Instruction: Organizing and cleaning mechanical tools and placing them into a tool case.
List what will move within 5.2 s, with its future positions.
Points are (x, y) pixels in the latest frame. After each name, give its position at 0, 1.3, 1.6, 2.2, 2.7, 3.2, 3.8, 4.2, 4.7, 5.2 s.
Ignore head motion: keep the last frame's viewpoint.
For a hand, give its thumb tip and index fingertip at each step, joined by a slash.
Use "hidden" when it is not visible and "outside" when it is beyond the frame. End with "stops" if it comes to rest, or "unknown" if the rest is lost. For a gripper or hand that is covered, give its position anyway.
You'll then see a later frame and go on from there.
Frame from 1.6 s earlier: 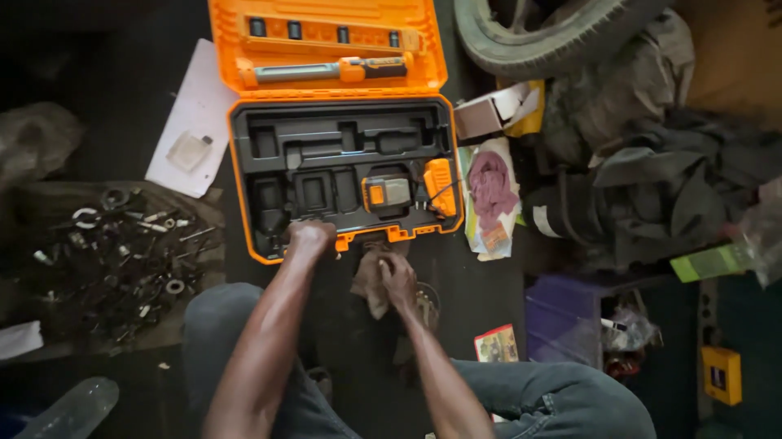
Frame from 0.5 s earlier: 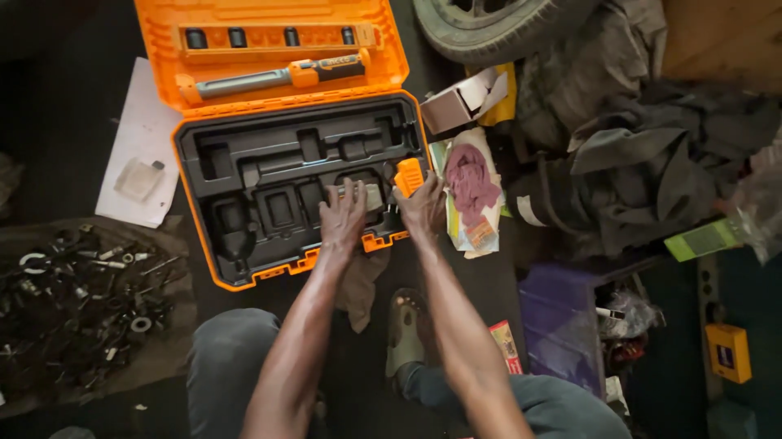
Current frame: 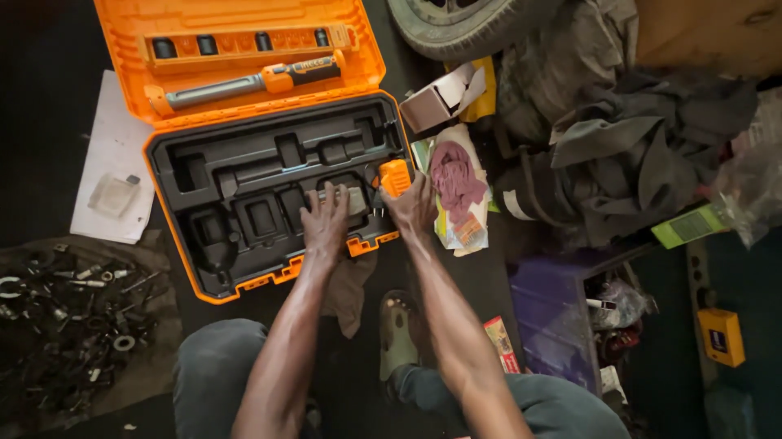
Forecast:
orange battery charger with black cord: (395, 179) (460, 191) (462, 194) (462, 198) (460, 215) stops
orange and grey battery pack: (345, 201) (345, 201) (339, 199) (324, 162) (280, 157) (279, 149) (255, 149) (191, 199) (143, 208) (164, 196)
beige cleaning rag: (348, 290) (348, 290) (348, 290) (348, 290) (346, 301) (413, 274) (427, 249) (339, 213) (339, 206) (344, 207)
left hand: (338, 215)/(342, 186) (334, 215)/(337, 180) (328, 220)/(336, 181) (328, 202)/(296, 152) (304, 188)/(246, 151) (307, 175)/(251, 147) (275, 171)/(220, 146) (213, 233)/(147, 195) (167, 241)/(93, 205) (183, 238)/(115, 199)
right hand: (382, 188)/(415, 171) (473, 183)/(487, 177) (399, 172)/(417, 157) (494, 196)/(499, 196) (364, 273)/(364, 269) (457, 275)/(444, 257) (462, 246)/(451, 227) (348, 205)/(350, 192) (346, 214)/(340, 194) (327, 208)/(336, 188)

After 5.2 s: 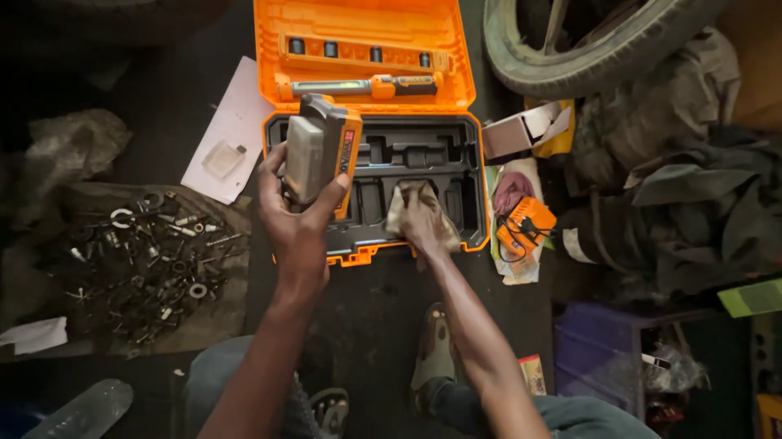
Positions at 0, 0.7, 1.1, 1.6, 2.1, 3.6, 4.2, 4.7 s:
orange and grey battery pack: (323, 151) (315, 157) (310, 160) (302, 165) (303, 165) (350, 157) (339, 162) (321, 165)
beige cleaning rag: (413, 210) (437, 218) (433, 222) (439, 221) (415, 215) (431, 222) (424, 219) (411, 228)
left hand: (341, 182)/(293, 145) (336, 181)/(289, 147) (333, 186)/(283, 150) (324, 188)/(272, 153) (324, 188)/(273, 154) (370, 179)/(327, 145) (358, 184)/(313, 149) (341, 187)/(295, 153)
right hand: (400, 207)/(411, 191) (456, 193)/(450, 194) (407, 208)/(409, 201) (407, 223)/(410, 219) (403, 205)/(398, 197) (442, 261)/(434, 230) (412, 240)/(420, 221) (398, 232)/(403, 225)

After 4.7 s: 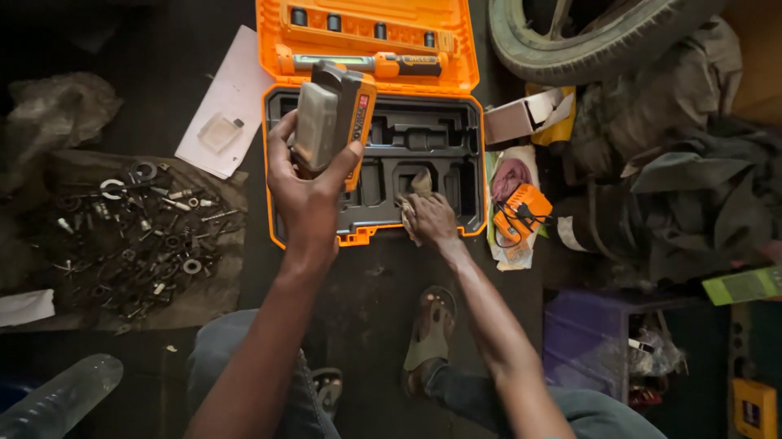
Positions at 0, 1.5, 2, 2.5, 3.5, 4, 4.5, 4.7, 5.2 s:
orange and grey battery pack: (334, 122) (328, 123) (346, 117) (362, 118) (346, 120) (372, 124) (359, 121) (362, 124) (352, 124)
beige cleaning rag: (415, 204) (452, 182) (426, 184) (402, 203) (459, 182) (454, 207) (461, 183) (455, 194) (465, 179)
left hand: (354, 146)/(306, 108) (349, 148)/(301, 111) (368, 142)/(321, 109) (380, 140)/(338, 108) (366, 143)/(320, 109) (388, 148)/(345, 112) (379, 147)/(334, 112) (380, 147)/(334, 111) (372, 147)/(325, 113)
right hand: (403, 207)/(407, 200) (456, 170)/(457, 164) (416, 202)/(413, 196) (394, 214)/(400, 199) (464, 181)/(462, 173) (456, 199)/(456, 195) (463, 190)/(459, 172) (460, 196)/(462, 190) (467, 182)/(472, 167)

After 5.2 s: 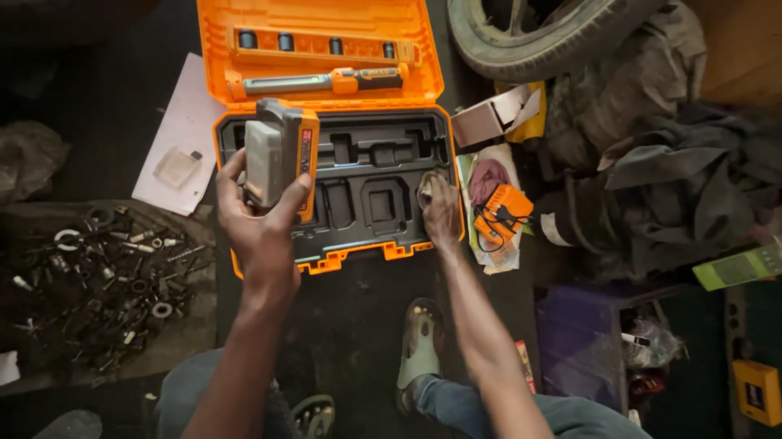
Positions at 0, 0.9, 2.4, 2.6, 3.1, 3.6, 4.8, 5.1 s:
orange and grey battery pack: (282, 157) (292, 156) (292, 153) (288, 152) (292, 148) (291, 154) (269, 159) (266, 161)
beige cleaning rag: (428, 188) (436, 184) (426, 207) (425, 209) (427, 214) (400, 217) (413, 219) (386, 221)
left hand: (304, 179)/(253, 148) (312, 180)/(261, 146) (313, 176)/(264, 145) (311, 174)/(262, 143) (314, 172)/(265, 141) (314, 179)/(265, 143) (292, 183)/(241, 150) (288, 183)/(239, 151)
right hand: (430, 191)/(433, 175) (443, 188)/(443, 169) (427, 211)/(424, 202) (426, 216)/(429, 201) (426, 211)/(432, 200) (390, 216)/(382, 205) (379, 221)/(384, 224) (383, 203)/(379, 196)

